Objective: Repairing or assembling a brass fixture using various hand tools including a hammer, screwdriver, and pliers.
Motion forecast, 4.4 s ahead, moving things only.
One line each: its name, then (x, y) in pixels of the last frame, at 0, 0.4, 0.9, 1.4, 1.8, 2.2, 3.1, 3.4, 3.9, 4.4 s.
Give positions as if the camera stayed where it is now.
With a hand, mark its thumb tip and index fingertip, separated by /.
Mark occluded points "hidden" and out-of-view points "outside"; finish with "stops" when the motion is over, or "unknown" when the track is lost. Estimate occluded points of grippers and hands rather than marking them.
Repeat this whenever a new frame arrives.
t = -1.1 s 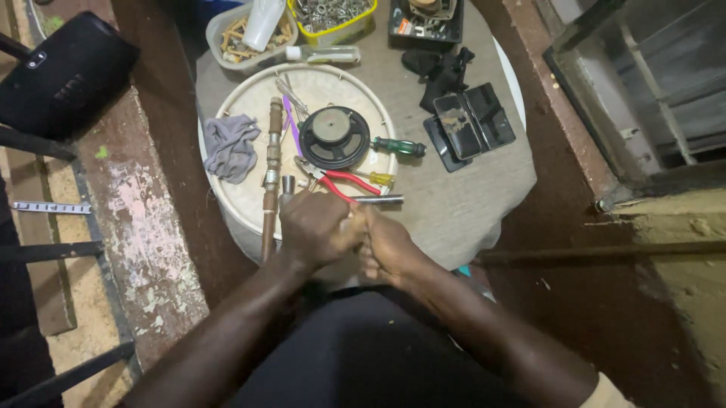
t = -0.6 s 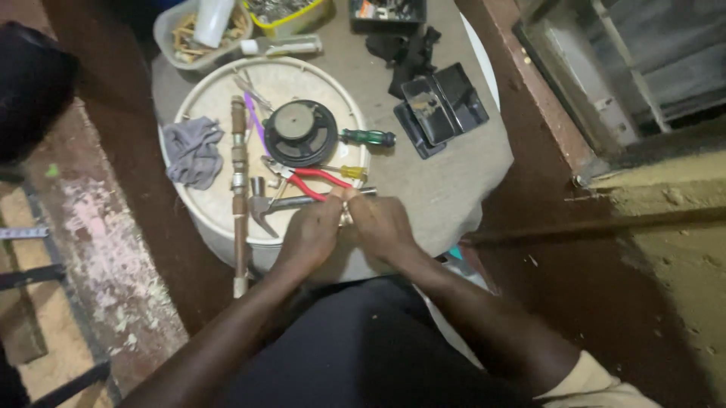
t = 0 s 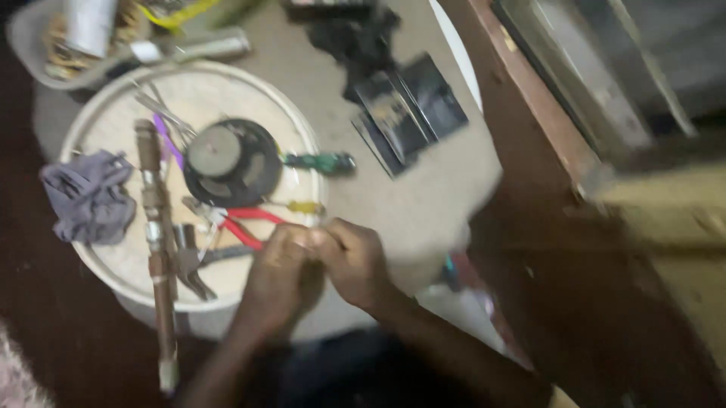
brown brass pipe fitting: hidden (336, 231) (316, 95) (314, 97) (322, 107) (319, 108) (322, 116) (318, 113) (306, 117) (299, 124)
silver and white threaded connector: (340, 232) (352, 217) (332, 90) (333, 101) (333, 105) (337, 115) (339, 119) (335, 113) stops
left hand: (302, 239)/(316, 245) (356, 238)/(338, 207) (318, 89)/(316, 77) (307, 86)/(310, 88) (309, 100)/(322, 98) (305, 99)/(318, 110) (308, 106)/(320, 114) (305, 106)/(318, 111) (285, 96)/(315, 105) (274, 98)/(316, 118)
right hand: (316, 235)/(310, 236) (356, 185)/(343, 218) (350, 68)/(340, 117) (331, 108)/(333, 100) (345, 93)/(334, 102) (332, 138)/(338, 108) (342, 136)/(343, 108) (339, 129)/(335, 111) (343, 130)/(346, 100) (346, 125)/(338, 98)

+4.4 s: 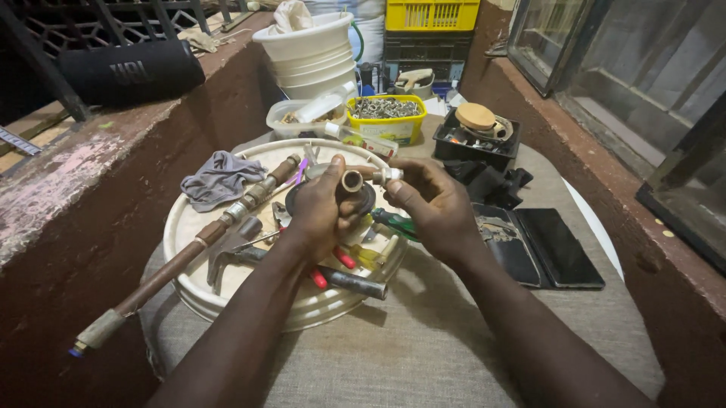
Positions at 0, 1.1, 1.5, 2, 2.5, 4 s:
brown brass pipe fitting: (351, 184) (359, 184) (368, 184) (386, 182) (356, 216) hidden
silver and white threaded connector: (390, 176) (375, 187) (382, 185) (412, 196) (397, 296) (336, 366)
left hand: (335, 158)/(367, 182) (351, 160)/(360, 182) (362, 162)/(363, 180) (381, 162)/(381, 173) (350, 203)/(357, 215) (320, 346)/(316, 359)
right hand: (393, 186)/(391, 166) (377, 202)/(379, 180) (381, 198)/(382, 180) (425, 175)/(414, 216) (419, 273)/(384, 294) (365, 330)/(346, 399)

